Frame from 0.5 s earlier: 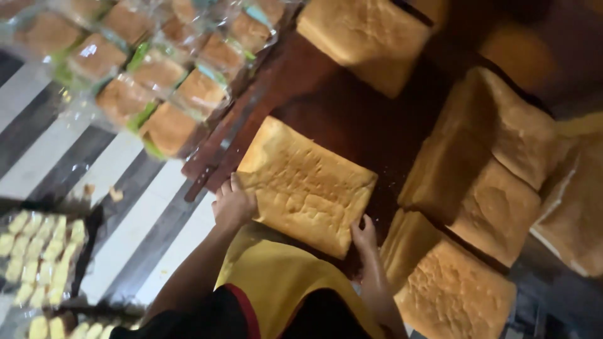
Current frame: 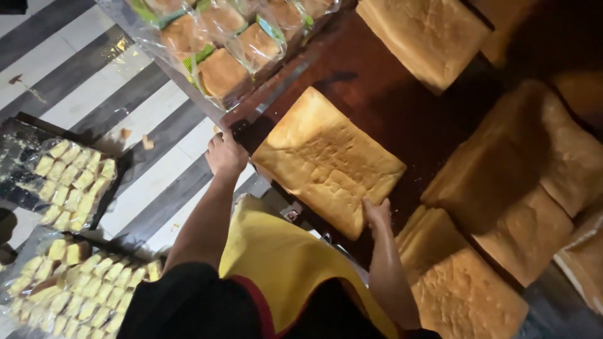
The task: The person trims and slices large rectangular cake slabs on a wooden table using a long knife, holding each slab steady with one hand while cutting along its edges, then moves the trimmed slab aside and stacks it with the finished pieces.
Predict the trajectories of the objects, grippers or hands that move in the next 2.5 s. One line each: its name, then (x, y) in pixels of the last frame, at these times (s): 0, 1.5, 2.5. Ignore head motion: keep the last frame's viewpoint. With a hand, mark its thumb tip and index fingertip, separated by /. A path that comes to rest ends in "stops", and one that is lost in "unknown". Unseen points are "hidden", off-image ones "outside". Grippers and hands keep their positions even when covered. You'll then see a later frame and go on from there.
rectangular golden cake slab: (329, 162) (330, 150) (327, 146)
long knife: (269, 99) (259, 176) (264, 178)
left hand: (242, 145)/(227, 129) (251, 211)/(251, 191) (257, 205)/(261, 186)
right hand: (364, 197)/(383, 198) (277, 154)/(287, 121) (274, 150)/(282, 122)

